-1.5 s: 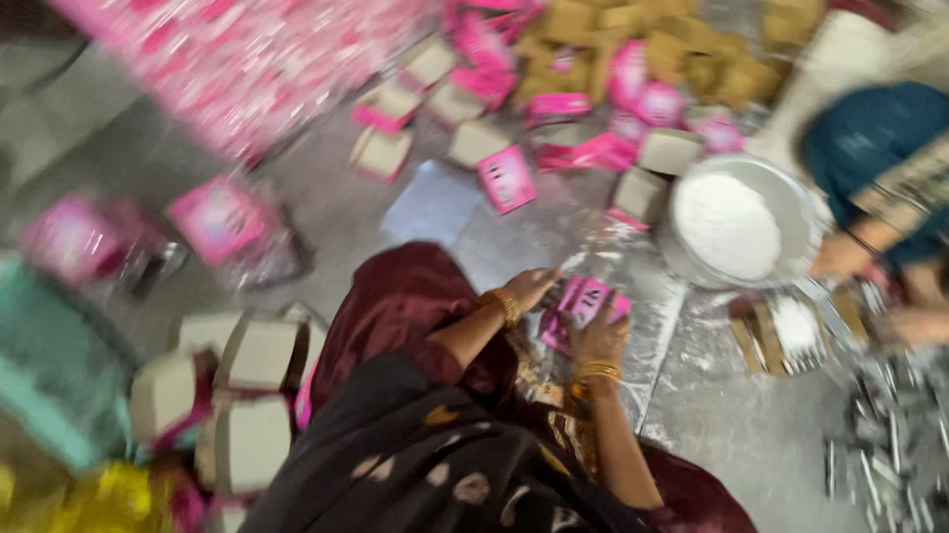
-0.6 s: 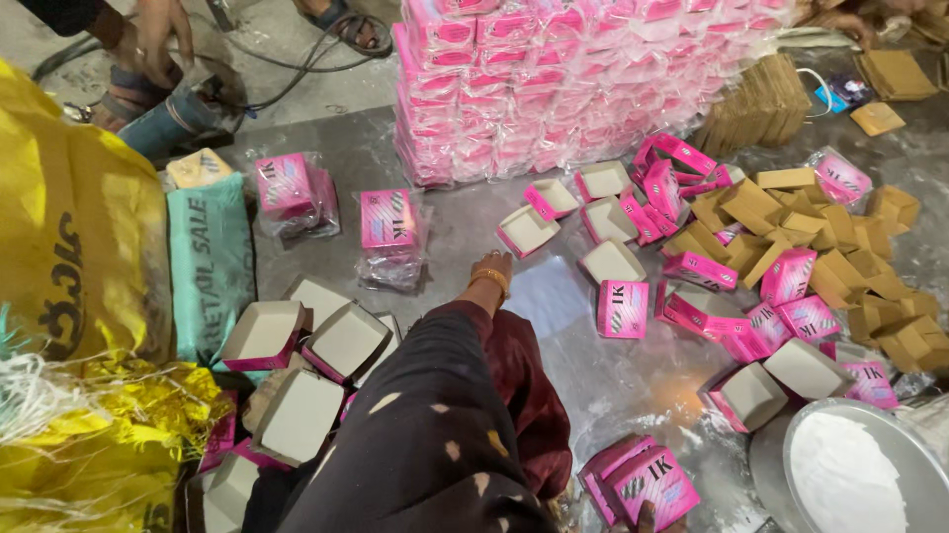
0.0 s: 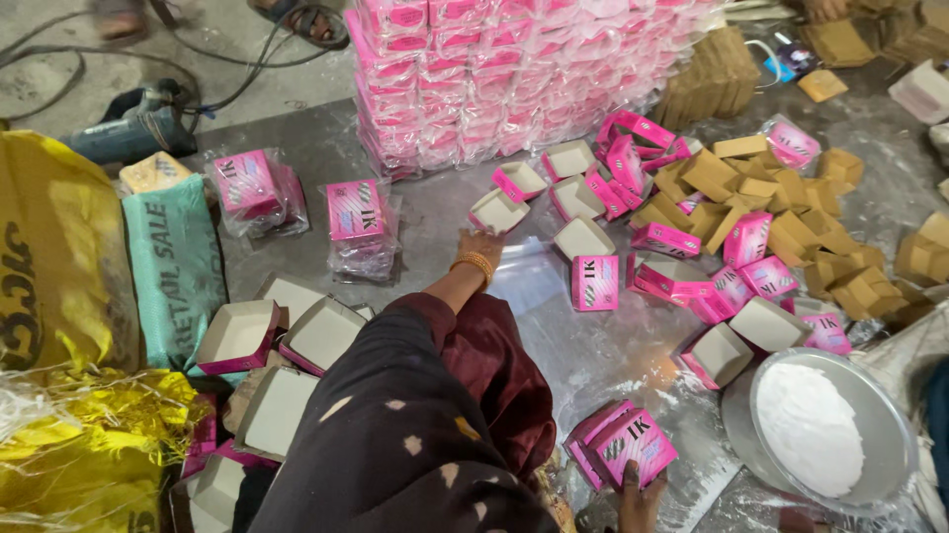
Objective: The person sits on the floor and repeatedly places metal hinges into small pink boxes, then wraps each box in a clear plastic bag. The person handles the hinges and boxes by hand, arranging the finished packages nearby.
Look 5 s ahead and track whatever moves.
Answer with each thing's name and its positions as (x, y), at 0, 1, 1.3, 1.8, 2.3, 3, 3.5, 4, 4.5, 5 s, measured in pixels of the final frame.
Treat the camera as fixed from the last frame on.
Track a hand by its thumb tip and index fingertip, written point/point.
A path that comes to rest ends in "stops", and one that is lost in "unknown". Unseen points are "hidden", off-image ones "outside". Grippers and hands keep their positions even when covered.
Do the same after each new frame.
pink IK box: (633, 449) (647, 414) stops
clear plastic bag: (512, 259) (656, 463) (680, 494) outside (713, 487) (721, 458) (688, 451) (673, 417) (696, 414) (686, 413)
left hand: (498, 244)/(499, 235) (656, 402)/(664, 397) (679, 440)/(690, 416) (696, 427)/(662, 406) (666, 413)/(656, 396) (614, 394)/(621, 395) (624, 432)/(620, 435) (627, 376)/(627, 380) (630, 365)/(626, 372) (603, 375)/(611, 373)
right hand: (632, 453)/(665, 448) (697, 456)/(688, 448) (665, 449)/(672, 432) (666, 445)/(685, 428) (667, 446)/(672, 445) (679, 470)/(664, 455) (683, 469)/(670, 469) (657, 434)/(646, 436) (654, 444)/(652, 452) (632, 432)/(622, 434)

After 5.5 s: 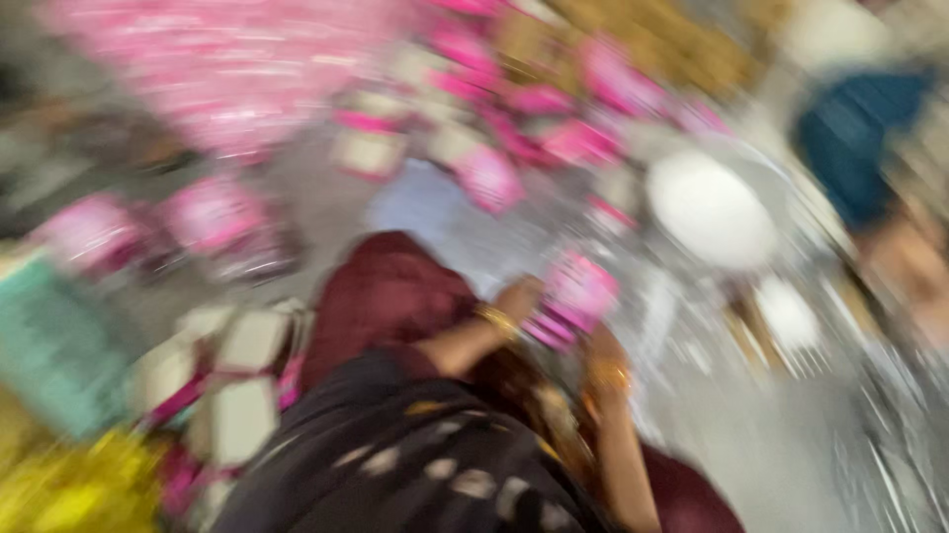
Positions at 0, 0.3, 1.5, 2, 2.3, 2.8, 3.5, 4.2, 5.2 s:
pink IK box: (580, 289) (586, 316) (591, 334) (499, 262) (517, 248) stops
pink IK box lid: (489, 178) (489, 178) (489, 178) (512, 206) (571, 240) stops
clear plastic bag: (581, 281) (596, 301) (599, 323) (500, 265) (518, 254) stops
clear plastic bag: hidden hidden hidden hidden hidden hidden (422, 234) (624, 320) (611, 386)
left hand: (549, 289)/(554, 291) (549, 305)/(557, 298) (604, 353)/(625, 315) (514, 303)/(509, 280) (452, 261)/(440, 239) (397, 260)/(388, 252) (410, 237)/(410, 237) (615, 305)/(623, 299) (624, 367)/(612, 357)
right hand: (588, 331)/(590, 334) (592, 345)/(603, 340) (626, 356)/(623, 361) (621, 347)/(617, 350) (619, 371)/(613, 372) (575, 394)/(603, 350) (734, 451)/(769, 428) (678, 359)/(699, 335) (627, 368)/(627, 365)

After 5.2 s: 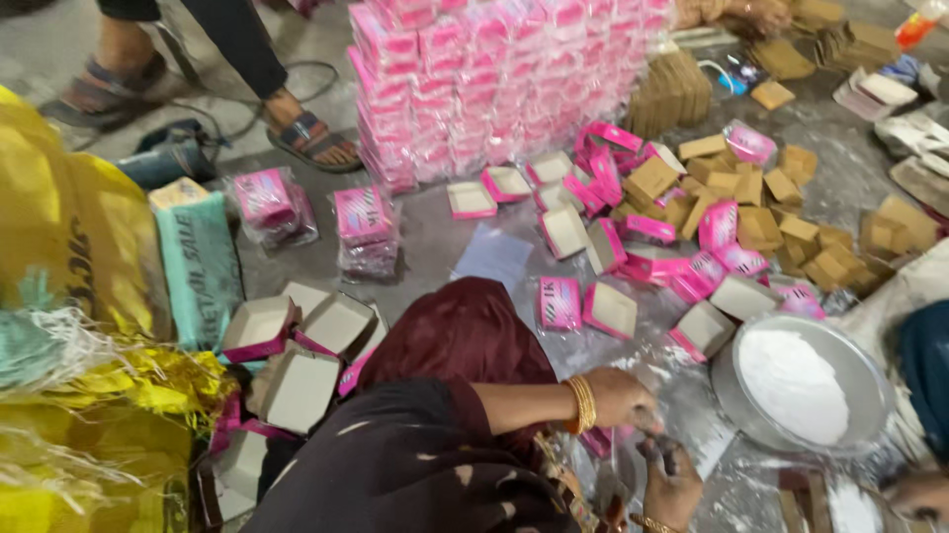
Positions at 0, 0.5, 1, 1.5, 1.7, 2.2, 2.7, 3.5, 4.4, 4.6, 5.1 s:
clear plastic bag: (635, 452) (648, 455) (648, 442) (652, 446) (638, 455) (652, 459) (647, 455) (642, 472) (635, 482) (623, 452) (624, 441)
left hand: (654, 435)/(643, 424) (659, 425)/(644, 407) (654, 426)/(644, 411) (662, 424)/(634, 416) (667, 426)/(655, 419) (698, 444)/(686, 438) (681, 436)/(645, 429) (660, 438)/(633, 435) (634, 404)/(642, 406) (604, 400)/(610, 394) (626, 410)/(627, 409)
right hand: (654, 439)/(655, 437) (660, 449)/(669, 434) (661, 449)/(679, 422) (661, 447)/(676, 422) (657, 457)/(676, 429) (691, 467)/(687, 442) (678, 454)/(676, 447) (688, 468)/(676, 453) (716, 465)/(704, 458) (647, 461)/(652, 435) (655, 451)/(647, 455)

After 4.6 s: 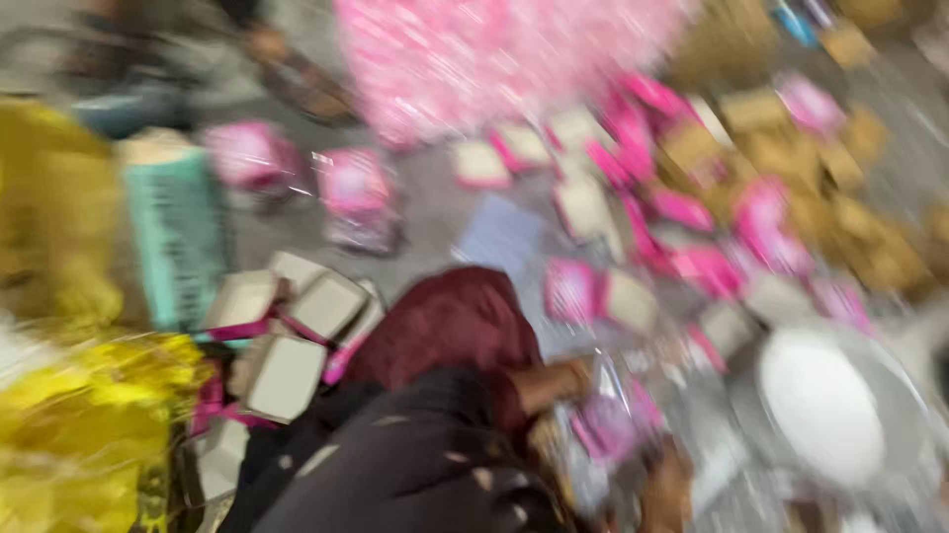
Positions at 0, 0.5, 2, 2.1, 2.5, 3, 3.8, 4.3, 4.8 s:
pink IK box: (617, 419) (617, 419) (659, 389) (654, 384) (637, 383) (647, 374) (617, 386) (624, 373) (568, 258)
clear plastic bag: (615, 415) (619, 400) (690, 373) (681, 370) (663, 360) (663, 370) (614, 375) (631, 361) (570, 266)
left hand: (603, 363)/(610, 357) (624, 374)/(624, 372) (631, 356)/(638, 362) (627, 352)/(636, 359) (618, 350)/(630, 356) (624, 360)/(624, 352) (618, 365)/(622, 362) (629, 387)/(625, 380) (556, 291)/(555, 279)
right hand: (639, 426)/(647, 402) (648, 417)/(639, 419) (673, 420)/(662, 415) (670, 418)/(661, 415) (662, 417)/(657, 417) (645, 410)/(641, 414) (679, 423)/(668, 426) (668, 417)/(663, 413) (647, 401)/(642, 400)

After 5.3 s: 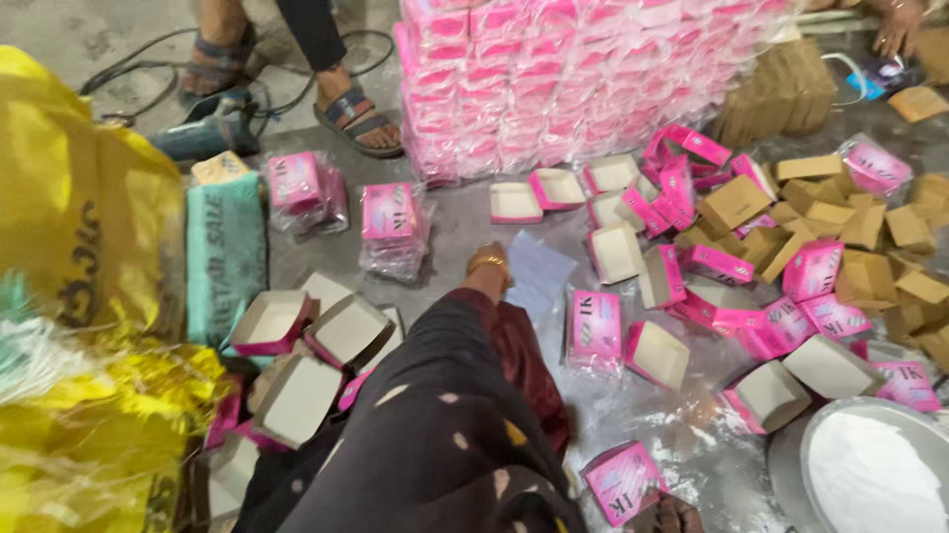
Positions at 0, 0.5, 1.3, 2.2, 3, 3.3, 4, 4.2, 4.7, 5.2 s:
clear plastic bag: hidden hidden (502, 252) (532, 244) (671, 463) (686, 467) (661, 465) (660, 462) (658, 489) (632, 433)
left hand: (497, 261)/(486, 238) (511, 258)/(502, 242) (503, 242)/(494, 233) (542, 204)/(544, 199) (705, 438)/(699, 411) (731, 435)/(715, 409) (714, 429)/(702, 424) (705, 423)/(687, 416) (665, 402)/(670, 410) (648, 386)/(648, 392)
right hand: (665, 466)/(661, 463) (670, 468)/(667, 465) (660, 454)/(655, 454) (681, 461)/(680, 458) (695, 440)/(706, 436) (714, 448)/(728, 439) (701, 468)/(699, 465) (725, 472)/(720, 462) (746, 490)/(724, 489) (665, 447)/(661, 435)

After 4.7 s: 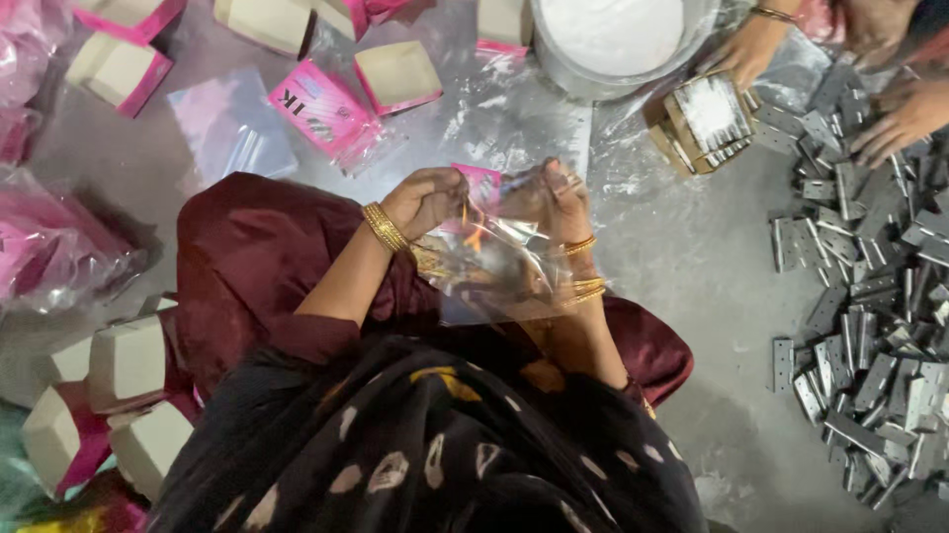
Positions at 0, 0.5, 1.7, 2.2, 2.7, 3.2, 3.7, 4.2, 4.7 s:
pink IK box: (474, 195) (474, 195) (474, 176) (473, 189) (488, 183) (487, 173) (499, 161) (490, 167) (476, 171)
clear plastic bag: (501, 252) (480, 212) (470, 174) (468, 186) (488, 177) (488, 167) (498, 152) (487, 161) (473, 168)
left hand: (443, 183)/(453, 185) (450, 167)/(456, 171) (435, 168)/(442, 171) (445, 168)/(443, 161) (452, 166)/(455, 166) (454, 157)/(455, 150) (463, 132)/(459, 144) (449, 139)/(444, 158) (445, 141)/(439, 156)
right hand: (548, 181)/(537, 198) (511, 191)/(501, 186) (493, 183)/(487, 205) (484, 207)/(484, 216) (489, 207)/(500, 205) (498, 195)/(500, 189) (534, 156)/(523, 169) (525, 164)/(515, 174) (505, 174)/(507, 184)

